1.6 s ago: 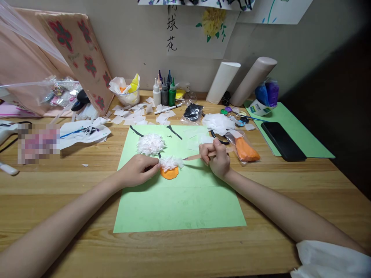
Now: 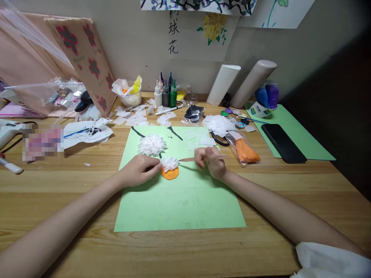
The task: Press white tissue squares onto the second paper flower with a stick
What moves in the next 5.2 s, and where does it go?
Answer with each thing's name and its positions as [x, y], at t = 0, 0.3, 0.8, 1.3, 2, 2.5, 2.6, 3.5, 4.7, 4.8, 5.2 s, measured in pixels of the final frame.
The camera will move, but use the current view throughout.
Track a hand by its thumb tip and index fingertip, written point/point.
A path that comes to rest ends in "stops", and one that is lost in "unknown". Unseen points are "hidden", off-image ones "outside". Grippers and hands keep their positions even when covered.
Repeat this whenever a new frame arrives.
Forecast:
wooden craft stick: [201, 158] [199, 143] [195, 157] [205, 158] [201, 161] [200, 162] [200, 161] [200, 159] [202, 160] [210, 149] [207, 136]
white tissue square: hidden [194, 151] [185, 169] [179, 165] [175, 166] [178, 165] [178, 165] [177, 163] hidden hidden hidden
right hand: [206, 146]/[203, 166] [193, 151]/[195, 147] [187, 171]/[193, 165] [207, 147]/[201, 166] [205, 146]/[204, 170] [196, 151]/[199, 171] [197, 150]/[200, 170] [197, 148]/[200, 168] [199, 148]/[202, 168] [208, 139]/[205, 156] [201, 140]/[202, 136]

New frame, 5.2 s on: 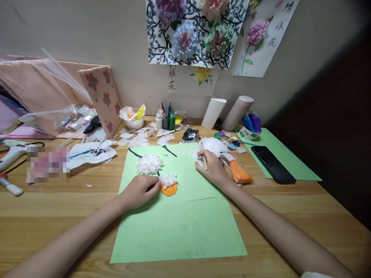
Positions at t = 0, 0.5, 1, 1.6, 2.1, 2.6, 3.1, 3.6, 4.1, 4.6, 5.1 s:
wooden craft stick: [204, 158] [203, 160] [199, 161] [198, 162] [205, 161] [209, 159] [198, 165] [183, 188] [190, 180] [189, 182] [194, 163]
white tissue square: hidden [193, 160] [189, 164] [188, 165] [192, 161] [196, 159] [186, 166] [171, 187] [165, 183] [166, 184] [160, 200]
left hand: [160, 183]/[151, 192] [160, 185]/[150, 193] [159, 185]/[151, 193] [160, 185]/[151, 194] [160, 186]/[152, 194] [158, 185]/[150, 194] [157, 185]/[149, 194] [163, 187]/[163, 188] [157, 180]/[153, 185] [160, 188]/[158, 192] [152, 197]/[153, 196]
right hand: [198, 161]/[199, 157] [198, 162]/[196, 158] [191, 167]/[194, 163] [191, 166]/[193, 163] [197, 161]/[201, 161] [201, 158]/[205, 159] [190, 165]/[194, 166] [175, 192]/[177, 193] [182, 182]/[187, 183] [181, 183]/[186, 185] [198, 171]/[190, 168]

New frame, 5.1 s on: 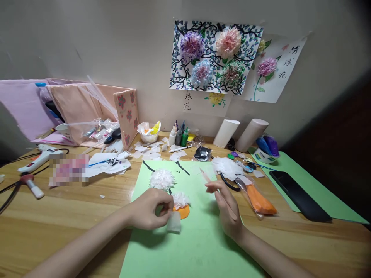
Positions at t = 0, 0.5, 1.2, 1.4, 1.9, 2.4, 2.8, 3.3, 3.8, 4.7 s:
wooden craft stick: [211, 184] [202, 229] [193, 226] [191, 223] [190, 209] [193, 212] [192, 212] [192, 205] [211, 178] [209, 184]
white tissue square: [173, 222] [173, 213] [172, 212] [173, 211] [175, 206] [175, 208] [175, 207] hidden hidden hidden
left hand: [165, 217]/[167, 216] [164, 209]/[165, 209] [166, 206]/[166, 207] [167, 206]/[167, 206] [170, 210]/[170, 206] [171, 204]/[170, 202] [171, 204]/[170, 201] [172, 200]/[170, 201] stops
right hand: [216, 193]/[206, 188] [197, 226]/[188, 224] [188, 219]/[177, 220] [187, 218]/[177, 219] [185, 210]/[179, 212] [188, 213]/[181, 215] [187, 212]/[180, 214] [186, 207]/[180, 210] [207, 177]/[201, 174] [202, 179]/[204, 180]

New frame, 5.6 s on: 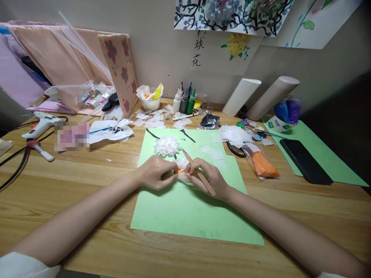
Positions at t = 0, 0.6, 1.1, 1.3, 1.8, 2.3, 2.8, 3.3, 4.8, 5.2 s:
wooden craft stick: [199, 173] [204, 190] [200, 185] [201, 180] [206, 176] [203, 181] [206, 182] [204, 180] [200, 176] [217, 167]
left hand: [175, 176]/[174, 176] [173, 172]/[171, 173] [174, 167]/[169, 172] [173, 169]/[168, 173] [177, 174]/[169, 173] [177, 172]/[170, 173] [176, 171]/[170, 173] stops
right hand: [190, 176]/[191, 175] [196, 186]/[191, 191] [190, 180]/[189, 186] [190, 175]/[190, 184] [198, 167]/[196, 182] [194, 174]/[193, 186] [198, 174]/[195, 186] [195, 173]/[192, 184] [189, 170]/[192, 181] [210, 158]/[208, 169]

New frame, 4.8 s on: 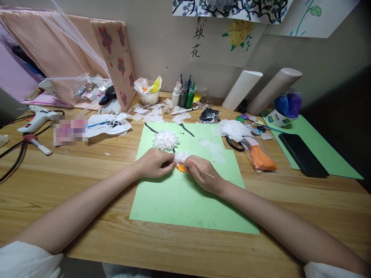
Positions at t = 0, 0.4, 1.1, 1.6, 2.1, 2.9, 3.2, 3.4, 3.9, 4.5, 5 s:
wooden craft stick: [198, 169] [215, 160] [217, 140] [228, 135] [198, 168] [204, 181] [203, 188] [199, 187] [197, 183] [197, 174] [196, 178]
white tissue square: hidden hidden [204, 142] [212, 135] [180, 168] [176, 172] [172, 174] [175, 173] [178, 166] [175, 163] hidden
left hand: [173, 164]/[168, 167] [173, 163]/[167, 167] [173, 160]/[168, 165] [173, 159]/[168, 163] [174, 166]/[173, 162] [172, 170]/[169, 171] [171, 167]/[167, 171] [172, 165]/[171, 168] [173, 160]/[168, 163] [173, 157]/[163, 165] [173, 157]/[163, 164]
right hand: [187, 163]/[190, 174] [208, 150]/[206, 162] [209, 138]/[211, 137] [218, 131]/[225, 130] [189, 166]/[192, 166] [197, 176]/[193, 184] [195, 185]/[193, 192] [190, 183]/[189, 189] [186, 176]/[185, 182] [187, 168]/[190, 178] [184, 172]/[185, 179]

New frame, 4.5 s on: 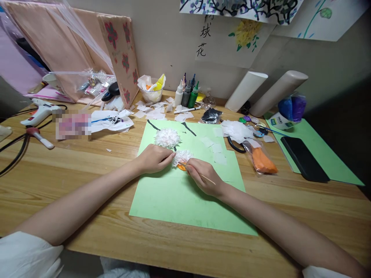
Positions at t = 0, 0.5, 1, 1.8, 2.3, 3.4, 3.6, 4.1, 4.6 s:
wooden craft stick: [198, 173] [197, 177] [205, 165] [212, 143] [213, 141] [209, 140] [211, 139] [204, 160] [198, 158]
white tissue square: hidden hidden hidden hidden [205, 142] [196, 146] [194, 148] [182, 168] [179, 165]
left hand: [174, 155]/[164, 163] [174, 155]/[164, 162] [176, 155]/[167, 162] [174, 170]/[177, 165] [175, 170]/[177, 165] [176, 161]/[175, 160] stops
right hand: [188, 166]/[191, 177] [185, 171]/[186, 178] [191, 157]/[193, 170] [211, 142]/[209, 141] [209, 142]/[210, 139] [199, 146]/[199, 146] [202, 146]/[201, 146] [192, 171]/[198, 170] [186, 166]/[190, 166]

